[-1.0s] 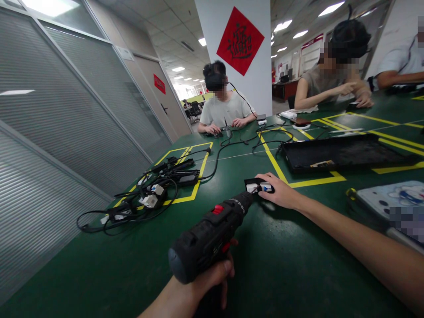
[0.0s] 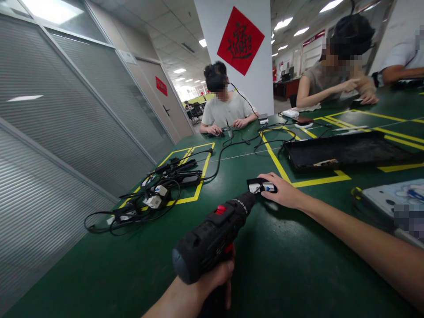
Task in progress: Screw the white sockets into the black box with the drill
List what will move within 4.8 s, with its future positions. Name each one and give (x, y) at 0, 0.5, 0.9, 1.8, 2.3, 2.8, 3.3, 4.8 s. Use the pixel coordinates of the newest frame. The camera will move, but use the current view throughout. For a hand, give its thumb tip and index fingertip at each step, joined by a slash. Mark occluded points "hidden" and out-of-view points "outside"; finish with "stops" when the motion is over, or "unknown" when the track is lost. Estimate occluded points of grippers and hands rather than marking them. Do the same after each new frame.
left hand: (235, 263)/(233, 255) (232, 263)/(235, 258) (235, 261)/(229, 223) (238, 265)/(237, 256) (236, 263)/(236, 251) (233, 263)/(234, 252) (237, 262)/(238, 240) (235, 267)/(234, 254)

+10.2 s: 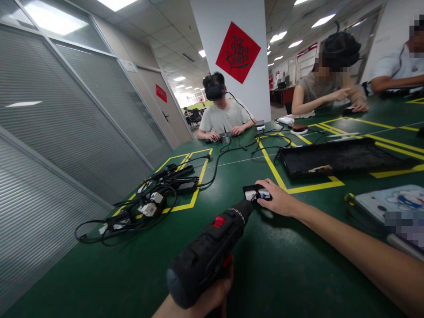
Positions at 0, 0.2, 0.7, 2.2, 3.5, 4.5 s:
left hand: (231, 283)/(234, 269) (231, 282)/(233, 257) (232, 282)/(231, 243) (232, 285)/(231, 256) stops

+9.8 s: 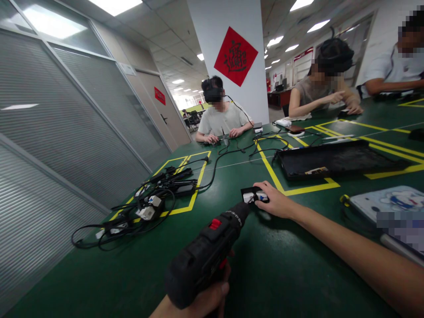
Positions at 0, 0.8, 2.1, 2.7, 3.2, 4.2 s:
left hand: (225, 288)/(227, 256) (227, 284)/(230, 253) (228, 283)/(231, 262) (228, 281)/(226, 270) (227, 279)/(229, 266) (226, 278)/(227, 260)

